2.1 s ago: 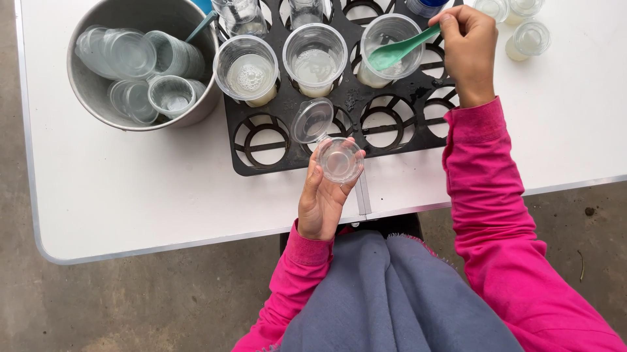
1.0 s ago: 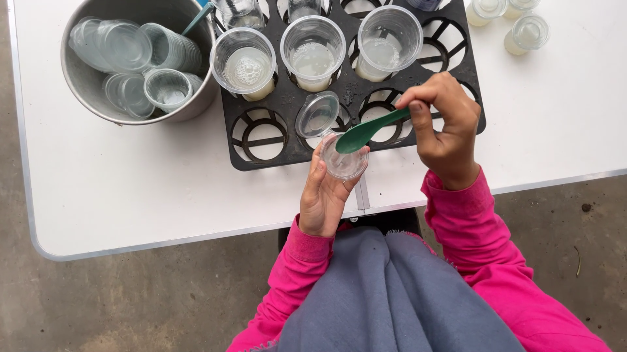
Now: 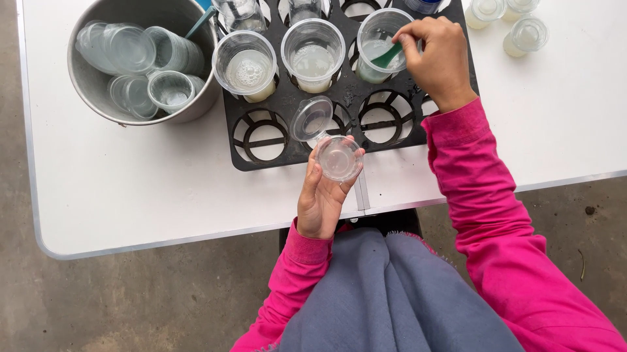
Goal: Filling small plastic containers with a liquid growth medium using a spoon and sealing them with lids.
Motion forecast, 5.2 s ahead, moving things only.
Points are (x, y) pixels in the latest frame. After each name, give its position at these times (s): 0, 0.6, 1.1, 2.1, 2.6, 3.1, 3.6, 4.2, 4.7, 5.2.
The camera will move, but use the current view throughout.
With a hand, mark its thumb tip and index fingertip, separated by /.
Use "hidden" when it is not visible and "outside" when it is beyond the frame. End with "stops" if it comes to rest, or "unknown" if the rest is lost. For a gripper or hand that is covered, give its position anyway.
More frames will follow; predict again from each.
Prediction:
green plastic spoon: (393, 52) (415, 42) (387, 119) (424, 55) (394, 47) (403, 42) (402, 57) (366, 126) (399, 93) (391, 46)
right hand: (402, 35)/(394, 43) (463, 9)/(447, 18) (425, 74)/(412, 87) (493, 32)/(476, 33) (412, 22)/(404, 28) (447, 7)/(431, 15) (452, 18)/(435, 27) (407, 89)/(392, 97) (472, 67)/(453, 73) (405, 28)/(399, 30)

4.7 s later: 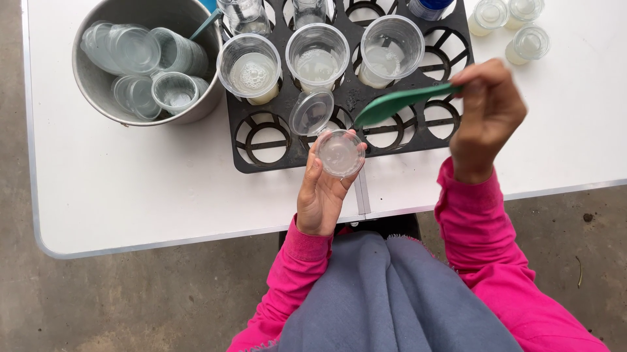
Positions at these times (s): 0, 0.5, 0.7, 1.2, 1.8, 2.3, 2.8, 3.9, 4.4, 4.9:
green plastic spoon: (403, 99) (395, 51) (399, 54) (412, 44) (375, 105) (375, 105) (422, 30) (419, 53) (382, 115) (372, 121)
small clear container with hinged lid: (340, 154) (339, 155) (339, 155) (342, 147) (341, 130) (340, 134) stops
left hand: (320, 160)/(329, 134) (320, 163)/(328, 138) (319, 163)/(328, 137) (321, 152)/(332, 128) (317, 135)/(330, 109) (315, 139)/(327, 112) (314, 143)/(324, 116) stops
right hand: (476, 75)/(457, 80) (409, 34)/(403, 36) (415, 30)/(405, 40) (458, 17)/(443, 23) (421, 64)/(405, 76) (433, 84)/(418, 93) outside/(458, 6) (468, 15)/(453, 25) (426, 71)/(412, 84) (418, 81)/(403, 88)

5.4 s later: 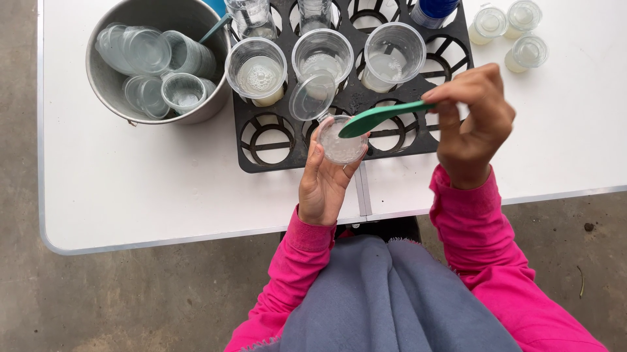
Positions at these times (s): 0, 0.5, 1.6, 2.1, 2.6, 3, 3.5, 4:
green plastic spoon: (382, 113) (403, 49) (413, 68) (385, 111) (385, 107) (422, 43) (401, 60) (417, 50)
right hand: (440, 92)/(425, 98) (432, 22)/(422, 28) (459, 29)/(443, 38) (432, 71)/(417, 82) (447, 80)/(430, 89) (480, 18)/(461, 21) (426, 32)/(415, 42) (459, 20)/(444, 25)

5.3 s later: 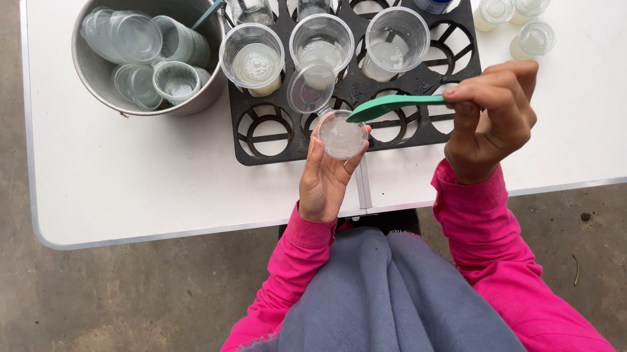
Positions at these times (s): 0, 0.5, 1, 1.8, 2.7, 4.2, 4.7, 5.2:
green plastic spoon: (396, 102) (430, 64) (395, 46) (419, 39) (383, 97) (377, 87) stops
small clear container with hinged lid: (343, 135) (341, 136) (339, 137) (341, 135) (343, 138) (329, 143) (360, 153) (355, 149)
left hand: (317, 140)/(331, 116) (316, 142)/(333, 117) (315, 142)/(330, 119) (318, 140)/(333, 117) (319, 142)/(332, 117) (307, 148)/(320, 126) (338, 153)/(357, 132) (326, 149)/(346, 127)
right hand: (470, 92)/(453, 96) (498, 42)/(479, 45) (413, 22)/(407, 27) (464, 2)/(451, 9) (445, 60)/(428, 68) (418, 70)/(412, 72) (398, 95)/(378, 75) (367, 148)/(366, 148)

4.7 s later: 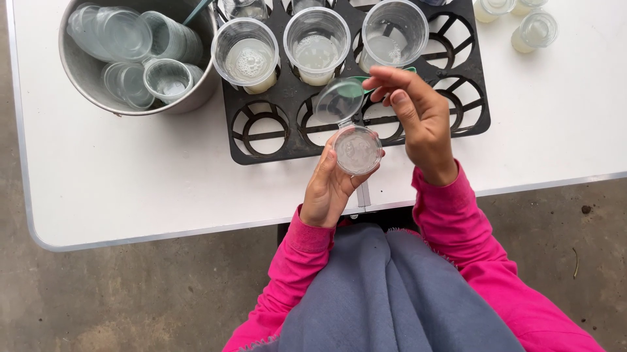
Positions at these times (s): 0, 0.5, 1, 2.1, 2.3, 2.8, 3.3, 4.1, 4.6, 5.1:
small clear container with hinged lid: (357, 151) (351, 146) (350, 151) (354, 158) (354, 161) (356, 166) (356, 165) (351, 160) stops
left hand: (334, 151)/(353, 128) (322, 146)/(342, 124) (339, 151)/(344, 124) (346, 161)/(338, 131) (350, 164)/(348, 139) (350, 169)/(353, 146) (352, 170)/(355, 146) (347, 162)/(346, 138) (342, 160)/(344, 140) (343, 158)/(334, 141)
right hand: (394, 91)/(374, 70) (363, 145)/(363, 145) (357, 149)/(359, 148) (367, 156)/(365, 139) (365, 159)/(363, 141) (369, 136)/(356, 149) (362, 136)/(361, 157) (369, 145)/(359, 167) (362, 155)/(358, 167) (365, 150)/(351, 162)

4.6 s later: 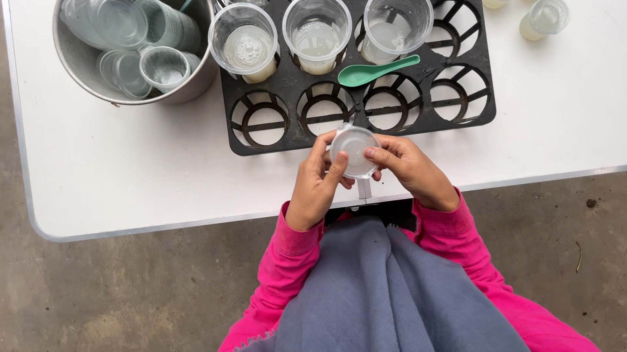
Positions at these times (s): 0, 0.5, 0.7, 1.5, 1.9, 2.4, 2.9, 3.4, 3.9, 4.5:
small clear container with hinged lid: (354, 153) (352, 150) (352, 151) (353, 156) (351, 162) (349, 163) (352, 170) (353, 169) (355, 167) (346, 159)
left hand: (342, 152)/(345, 132) (343, 150)/(335, 132) (344, 150)/(335, 133) (343, 154)/(339, 136) (339, 157)/(342, 139) (337, 158)/(340, 141) (342, 164)/(346, 145) (341, 163)/(346, 145) (344, 161)/(349, 144) (340, 154)/(339, 138)
right hand: (363, 147)/(359, 159) (365, 142)/(351, 154) (361, 150)/(350, 157) (368, 144)/(358, 159) (368, 140)/(358, 158) (366, 142)/(357, 159) (366, 142)/(358, 157) (364, 141)/(345, 149) (366, 142)/(355, 155) (363, 143)/(348, 162)

